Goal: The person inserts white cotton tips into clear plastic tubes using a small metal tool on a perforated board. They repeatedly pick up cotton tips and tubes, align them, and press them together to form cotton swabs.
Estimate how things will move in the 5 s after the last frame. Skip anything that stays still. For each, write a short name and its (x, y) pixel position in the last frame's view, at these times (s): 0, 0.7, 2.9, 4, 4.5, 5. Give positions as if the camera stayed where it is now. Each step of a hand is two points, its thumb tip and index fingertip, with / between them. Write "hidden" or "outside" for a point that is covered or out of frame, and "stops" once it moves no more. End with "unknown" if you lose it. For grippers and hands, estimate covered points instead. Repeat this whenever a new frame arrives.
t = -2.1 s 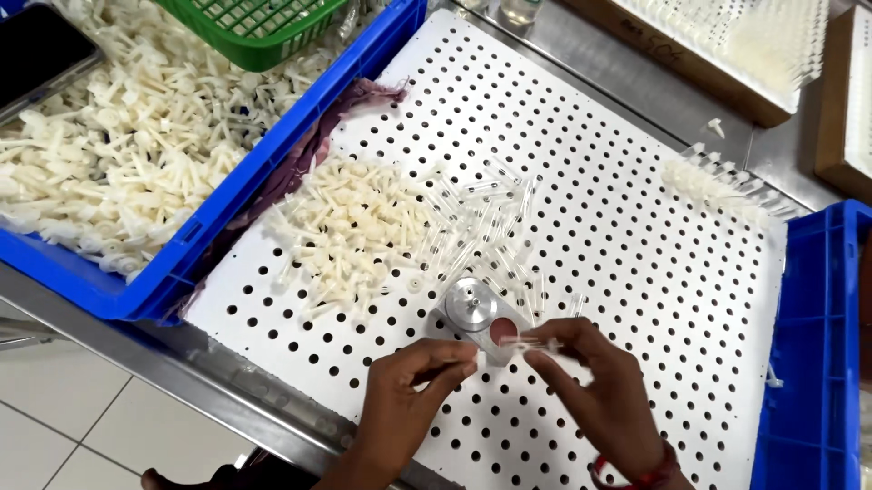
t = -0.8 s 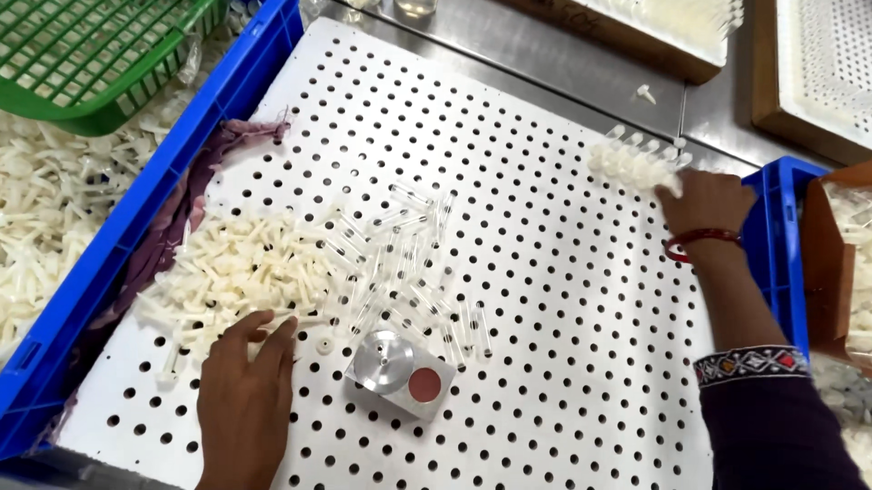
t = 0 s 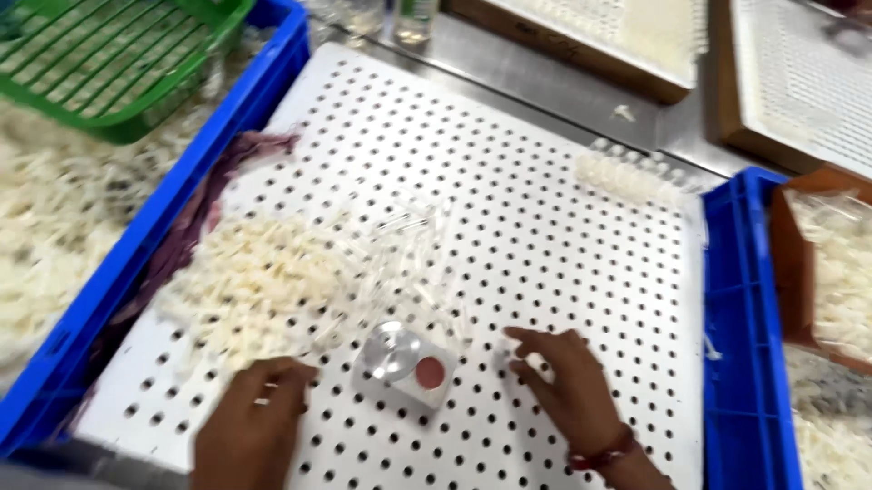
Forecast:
clear plastic tube: (505, 354) (435, 377) hidden hidden hidden hidden
left hand: (305, 395)/(310, 373) (342, 453)/(345, 436) unknown
right hand: (515, 368)/(510, 330) (441, 393)/(427, 366) (449, 292)/(433, 272) (421, 257)/(425, 228) (89, 456)/(90, 423) (470, 361)/(464, 348)

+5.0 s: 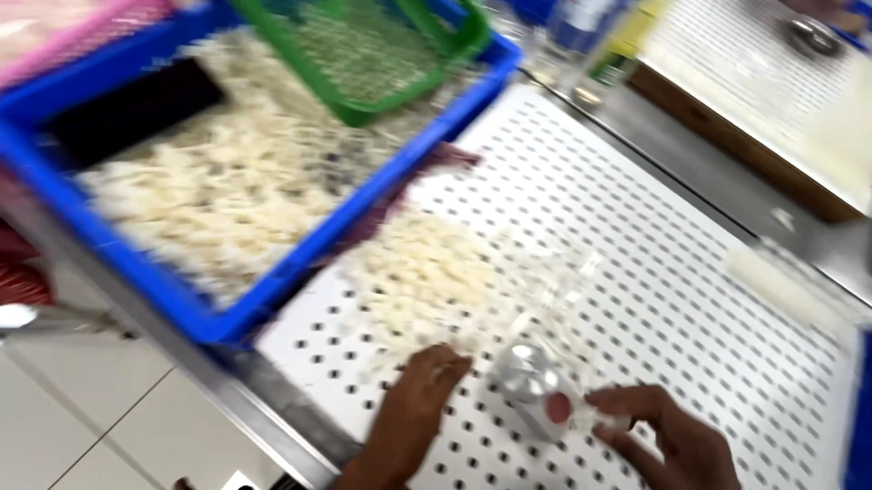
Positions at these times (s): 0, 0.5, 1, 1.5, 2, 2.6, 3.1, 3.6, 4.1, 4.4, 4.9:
clear plastic tube: (594, 415) (578, 424) (577, 441) (568, 435) (857, 364) hidden hidden hidden hidden hidden hidden
white cotton tip: hidden hidden (531, 444) (551, 433) hidden hidden hidden hidden hidden hidden hidden
clear tube with white tip: hidden hidden hidden hidden hidden hidden hidden hidden (834, 306) outside outside
left hand: (448, 395)/(469, 363) (464, 462)/(473, 444) (516, 456)/(524, 441) (539, 446)/(553, 427) (395, 384)/(413, 368) (382, 377)/(394, 370) (407, 385)/(419, 372) (395, 380)/(405, 368) unknown
right hand: (595, 431)/(594, 416) (586, 443)/(586, 412) (581, 460)/(585, 429) (579, 447)/(572, 428) (832, 361)/(852, 357) outside outside outside (826, 320)/(836, 318) outside outside

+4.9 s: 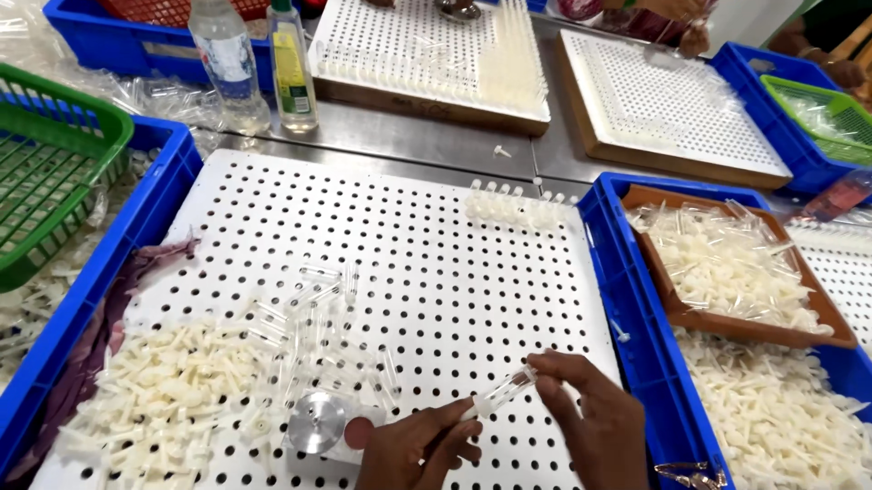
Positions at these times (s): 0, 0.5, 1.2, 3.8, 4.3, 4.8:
clear tube with white tip: (501, 392) (493, 407) (486, 414) hidden hidden hidden
clear plastic tube: hidden hidden hidden hidden (384, 362) (377, 422)
white cotton tip: hidden hidden hidden hidden outside (275, 484)
left hand: (468, 428)/(476, 399) (465, 450)/(468, 422) (459, 446)/(468, 423) outside outside outside
right hand: (533, 390)/(531, 369) (501, 412)/(523, 376) (508, 402)/(519, 385) (443, 437)/(439, 425) (395, 372)/(404, 362) (390, 436)/(370, 409)

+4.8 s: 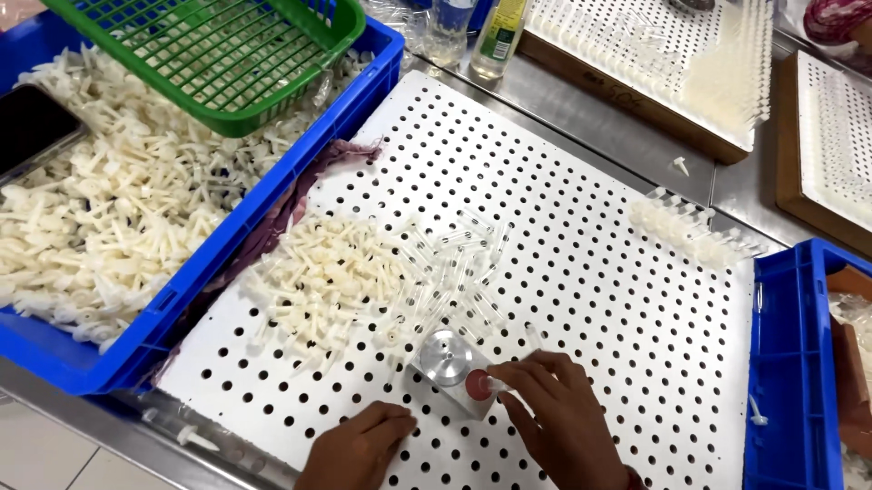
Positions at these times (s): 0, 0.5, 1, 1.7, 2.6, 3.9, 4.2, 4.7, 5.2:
clear plastic tube: (496, 384) (494, 406) (493, 377) (728, 207) hidden hidden hidden hidden hidden
white cotton tip: (380, 392) (456, 413) (476, 377) hidden hidden hidden hidden hidden hidden
clear plastic tube: hidden hidden hidden hidden (498, 386) (486, 414) (485, 392) (783, 264) hidden
white cotton tip: hidden hidden hidden hidden hidden (462, 411) (468, 393) (764, 263) hidden
left hand: (396, 442)/(413, 420) (441, 428)/(449, 406) (448, 394)/(455, 376) (363, 372)/(357, 348) (384, 458)/(403, 440) (448, 413)/(459, 390) (458, 418)/(466, 399) (308, 391)/(299, 362) (301, 382)/(293, 356)
right hand: (502, 402)/(494, 369) (502, 416)/(494, 396) (522, 368)/(517, 355) (701, 220)/(709, 211) (503, 406)/(495, 373) (497, 423)/(497, 396) (492, 396)/(484, 379) (776, 263)/(788, 256) (715, 259)/(735, 238)

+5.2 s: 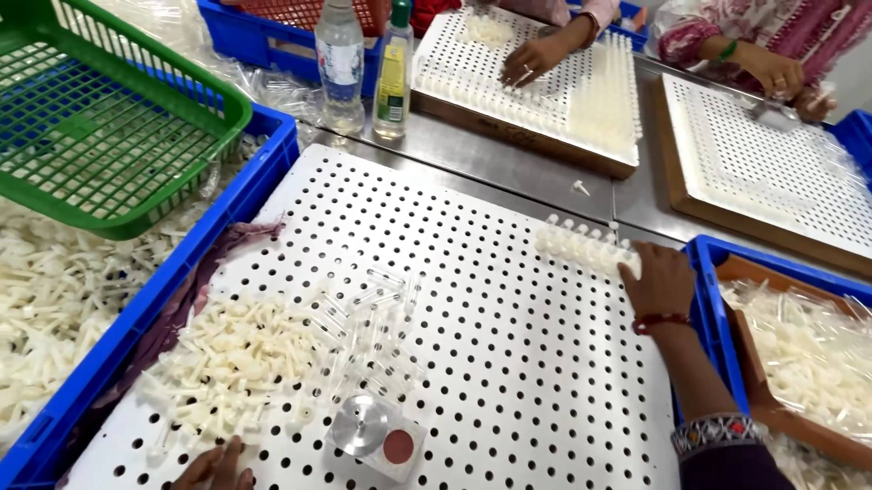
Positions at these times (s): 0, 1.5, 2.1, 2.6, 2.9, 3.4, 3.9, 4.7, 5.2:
clear plastic tube: hidden (424, 438) outside (472, 436) (478, 424) (486, 407) hidden hidden hidden
white cotton tip: hidden outside outside (432, 433) (444, 424) (463, 409) hidden hidden hidden
white cotton tip: hidden hidden hidden hidden (313, 424) outside hidden hidden hidden
left hand: (247, 468)/(235, 440) outside outside (318, 433)/(309, 385) (308, 430)/(312, 408) outside (259, 472)/(248, 434) (235, 477)/(245, 450) (272, 452)/(285, 419)
right hand: (620, 266)/(632, 245) (428, 458)/(417, 422) outside (474, 445)/(472, 424) (487, 427)/(487, 412) (469, 392)/(473, 377) (534, 330)/(542, 320) (428, 379)/(421, 362) (492, 427)/(483, 404)

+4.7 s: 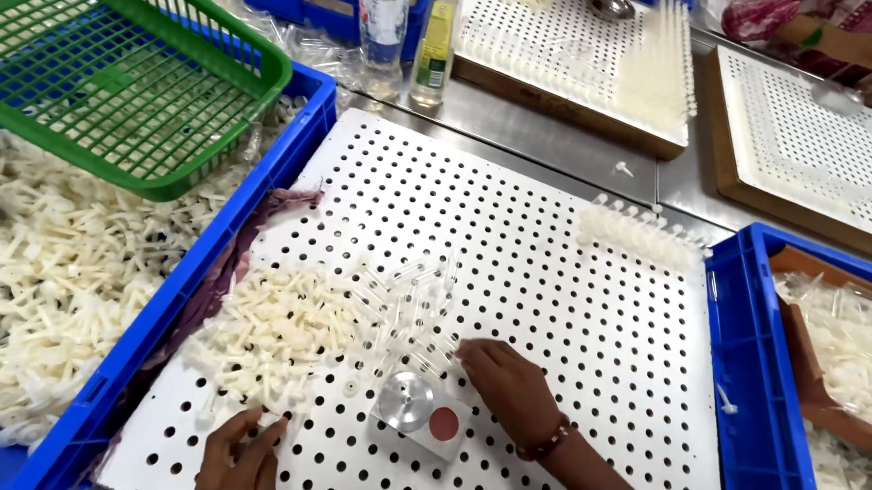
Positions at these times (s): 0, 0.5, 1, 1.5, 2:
clear plastic tube: hidden (517, 410) (461, 423) (484, 430) (461, 446)
left hand: (272, 448)/(282, 424) (315, 434)/(328, 403) outside/(376, 483) (422, 472)/(424, 441) (425, 466)/(436, 445)
right hand: (468, 370)/(461, 353) (531, 424)/(522, 399) (470, 438)/(461, 404) (495, 443)/(490, 409) (471, 452)/(466, 431)

